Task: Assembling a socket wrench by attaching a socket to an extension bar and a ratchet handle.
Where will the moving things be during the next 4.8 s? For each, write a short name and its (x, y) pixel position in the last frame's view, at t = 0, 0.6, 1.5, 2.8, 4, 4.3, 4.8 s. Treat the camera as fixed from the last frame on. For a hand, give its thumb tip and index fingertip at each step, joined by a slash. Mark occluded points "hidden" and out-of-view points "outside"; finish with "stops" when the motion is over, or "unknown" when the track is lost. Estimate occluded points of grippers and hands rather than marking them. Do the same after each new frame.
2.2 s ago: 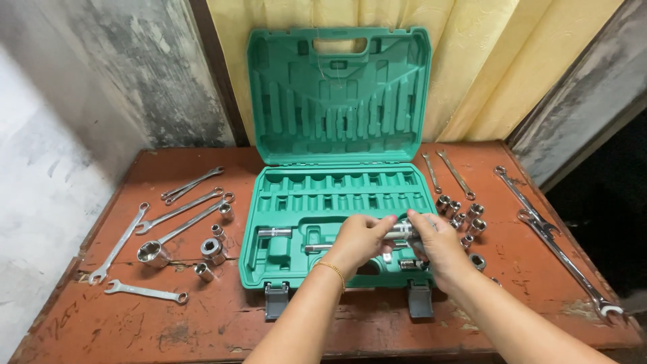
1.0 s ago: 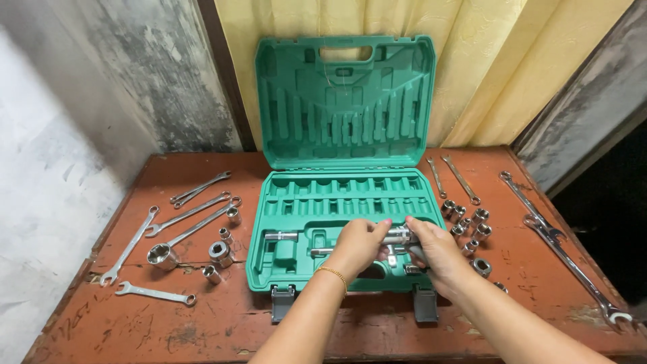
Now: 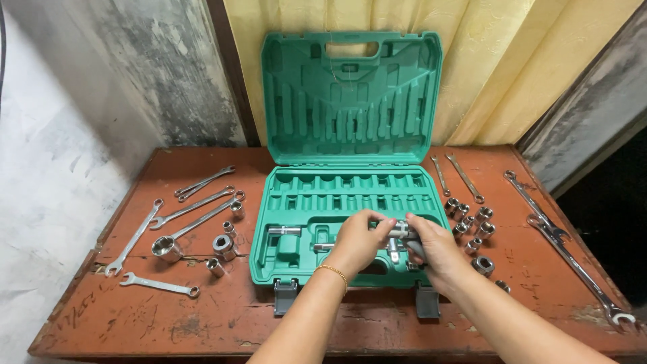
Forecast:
left hand: (393, 223)/(389, 225) (389, 220)/(383, 226) (389, 246)/(391, 222) (395, 237)/(385, 234) (384, 205)/(380, 232) (390, 223)/(386, 235) (380, 201)/(380, 235)

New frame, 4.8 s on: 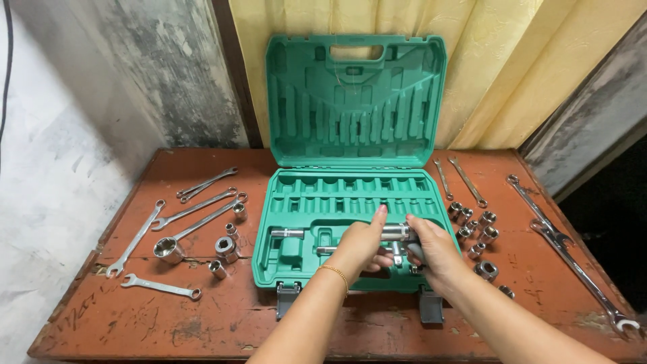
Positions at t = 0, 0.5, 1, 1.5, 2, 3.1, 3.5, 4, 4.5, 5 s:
left hand: (385, 205)/(384, 239) (403, 230)/(396, 247) (394, 213)/(390, 246) (398, 247)/(389, 240) (395, 226)/(391, 250) (393, 250)/(394, 229) (387, 225)/(389, 247) (394, 217)/(383, 232) (398, 237)/(387, 238) (386, 223)/(379, 241)

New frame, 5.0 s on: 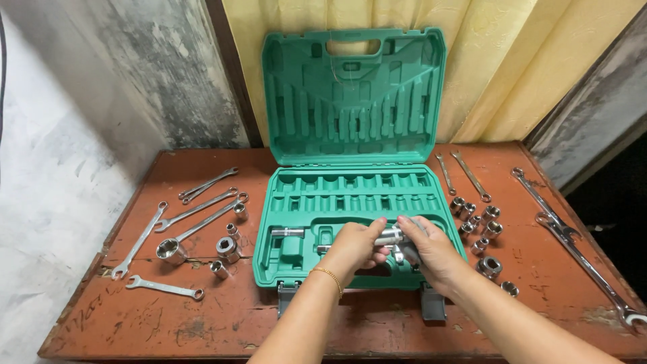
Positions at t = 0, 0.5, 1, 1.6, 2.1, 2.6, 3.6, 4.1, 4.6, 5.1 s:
chrome deep socket: (390, 237) (395, 237) (390, 231) (395, 257) (417, 255) (405, 249) (398, 230) (395, 243) (395, 247) (397, 236)
gray cloth: (410, 252) (413, 256) (416, 258) (417, 252) (430, 258) (419, 249) (419, 225) (412, 227) (420, 235) (421, 233)
left hand: (386, 221)/(379, 239) (395, 228)/(390, 226) (389, 246)/(395, 223) (395, 245)/(390, 263) (398, 264)/(418, 248) (406, 238)/(397, 262) (400, 243)/(401, 219) (392, 233)/(395, 250) (391, 233)/(394, 250) (403, 234)/(395, 233)
right hand: (398, 217)/(399, 226) (400, 223)/(400, 245) (403, 226)/(402, 251) (402, 262)/(407, 260) (412, 277)/(435, 270) (414, 270)/(418, 257) (410, 216)/(402, 219) (400, 234)/(396, 220) (410, 239)/(406, 229) (413, 227)/(408, 221)

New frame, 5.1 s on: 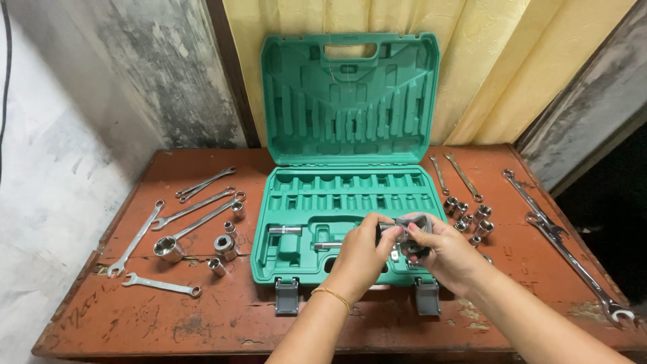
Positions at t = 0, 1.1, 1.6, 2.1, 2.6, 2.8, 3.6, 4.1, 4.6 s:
chrome deep socket: (392, 233) (394, 239) (395, 233) (400, 233) (400, 243) (403, 236) (404, 234) (409, 226) (400, 230)
gray cloth: (416, 231) (426, 233) (425, 231) (428, 231) (427, 227) (431, 224) stops
left hand: (398, 230)/(391, 229) (406, 238)/(396, 237) (415, 238)/(395, 228) (405, 240)/(400, 224) (395, 225)/(402, 249) (404, 226)/(402, 244) (402, 221)/(402, 240) (415, 239)/(409, 216) (411, 229)/(402, 224)
right hand: (408, 224)/(403, 219) (411, 231)/(412, 224) (414, 222)/(413, 223) (412, 221)/(416, 220) (409, 223)/(417, 221) (413, 217)/(422, 217) (412, 214)/(419, 212) (421, 209)/(428, 213) (417, 212)/(423, 214)

